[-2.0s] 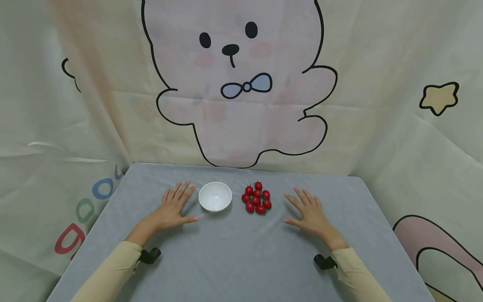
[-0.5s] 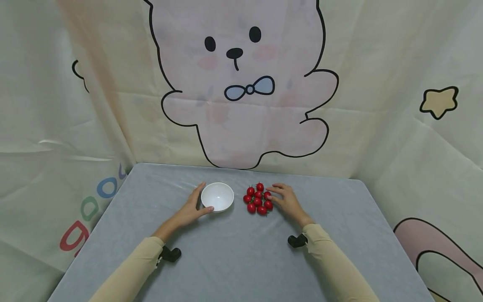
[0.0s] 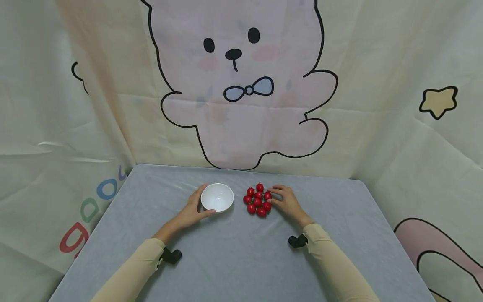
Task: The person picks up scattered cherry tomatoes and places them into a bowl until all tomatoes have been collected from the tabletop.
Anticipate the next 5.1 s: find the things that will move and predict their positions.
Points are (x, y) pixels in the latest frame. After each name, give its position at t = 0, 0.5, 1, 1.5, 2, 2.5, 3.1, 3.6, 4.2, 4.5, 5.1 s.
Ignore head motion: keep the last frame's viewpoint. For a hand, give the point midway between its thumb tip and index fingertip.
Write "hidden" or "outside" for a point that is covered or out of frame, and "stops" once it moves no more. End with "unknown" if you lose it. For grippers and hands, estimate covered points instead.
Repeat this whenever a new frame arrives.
red cherry tomato: (267, 195) (268, 196) (268, 196) (268, 194) (267, 190) (262, 188) (250, 187) (241, 188) (231, 192) (230, 193) (218, 199)
right hand: (271, 196) (271, 197) (271, 198) (272, 196) (269, 192) (264, 190) (252, 189) (241, 192) (231, 195) stops

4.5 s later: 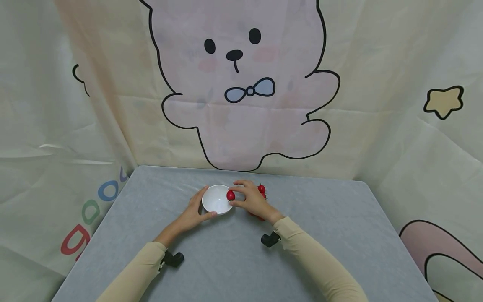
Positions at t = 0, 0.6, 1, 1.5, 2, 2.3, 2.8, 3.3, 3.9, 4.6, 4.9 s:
red cherry tomato: (230, 195) (217, 202) stops
right hand: (231, 198) (232, 199) (232, 199) (236, 195) (252, 182) (260, 181) (263, 192) (263, 196) (263, 199) (262, 197) (262, 194)

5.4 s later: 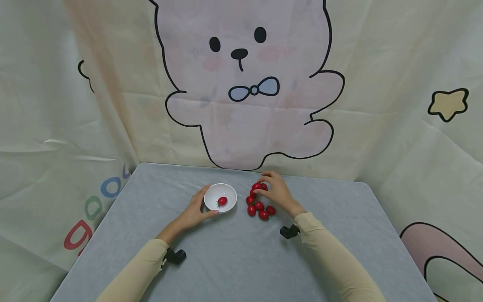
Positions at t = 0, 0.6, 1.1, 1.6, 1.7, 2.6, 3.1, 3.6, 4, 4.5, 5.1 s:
red cherry tomato: (257, 186) (244, 185) (233, 189) (229, 197) (229, 198) (220, 206) stops
right hand: (259, 188) (245, 188) (234, 192) (230, 201) (230, 201) (230, 202) (233, 194) (246, 184) (260, 181) (266, 186) (266, 188)

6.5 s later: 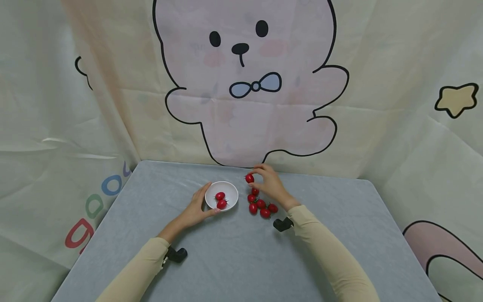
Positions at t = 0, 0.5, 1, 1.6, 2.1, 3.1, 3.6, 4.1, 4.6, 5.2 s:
red cherry tomato: (249, 178) (238, 183) (231, 191) (227, 200) stops
right hand: (252, 180) (240, 186) (233, 193) (232, 194) (235, 187) (256, 182) (258, 189) stops

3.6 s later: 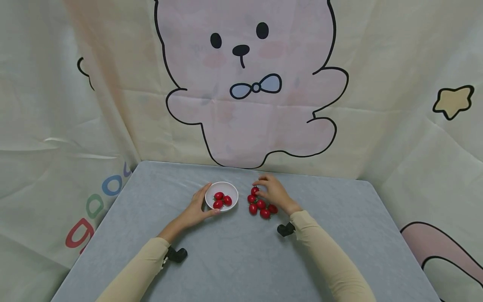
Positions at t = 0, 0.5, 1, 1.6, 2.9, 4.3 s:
red cherry tomato: (255, 190) (254, 190) (254, 190) (252, 188) (253, 184) (233, 181)
right hand: (258, 190) (257, 191) (257, 192) (255, 190) (254, 186) (234, 183)

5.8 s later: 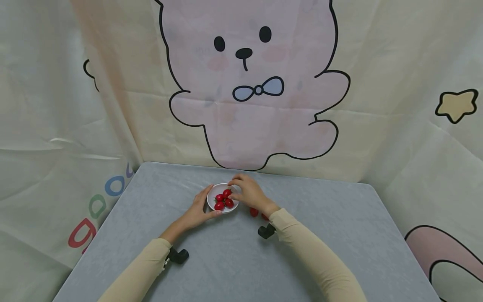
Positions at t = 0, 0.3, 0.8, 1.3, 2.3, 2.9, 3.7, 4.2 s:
right hand: (231, 192) (234, 190) (242, 188) (255, 188) (267, 203) (266, 205) (265, 206) (266, 200)

